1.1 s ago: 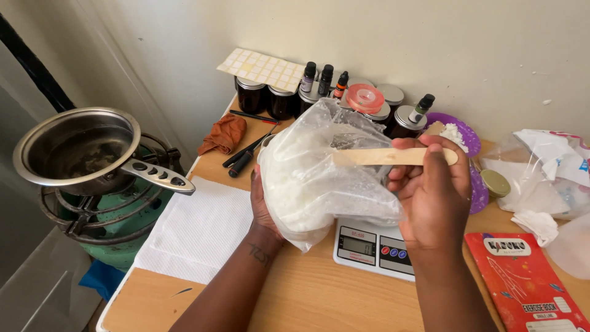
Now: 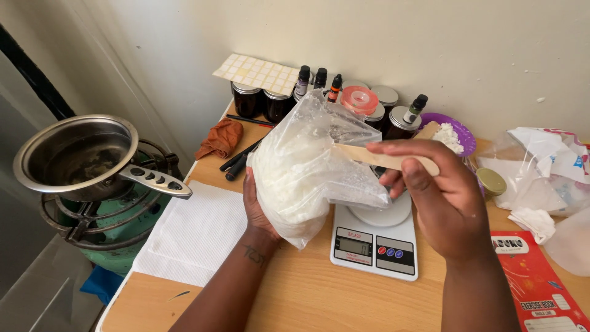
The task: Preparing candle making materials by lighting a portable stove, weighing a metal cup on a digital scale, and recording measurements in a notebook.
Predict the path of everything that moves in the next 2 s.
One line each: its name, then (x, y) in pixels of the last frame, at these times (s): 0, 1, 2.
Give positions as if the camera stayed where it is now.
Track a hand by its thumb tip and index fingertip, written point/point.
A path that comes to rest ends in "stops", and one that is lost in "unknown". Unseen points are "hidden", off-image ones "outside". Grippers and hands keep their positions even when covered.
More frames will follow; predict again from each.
clear plastic bag of white wax: (300, 171) (302, 171) (294, 191)
flat wooden stick: (385, 160) (384, 148) (318, 96)
left hand: (258, 196)/(266, 204) (253, 189)/(263, 202) (264, 172)/(260, 205)
right hand: (413, 165)/(392, 155) (362, 206)/(362, 225) (318, 124)/(343, 166)

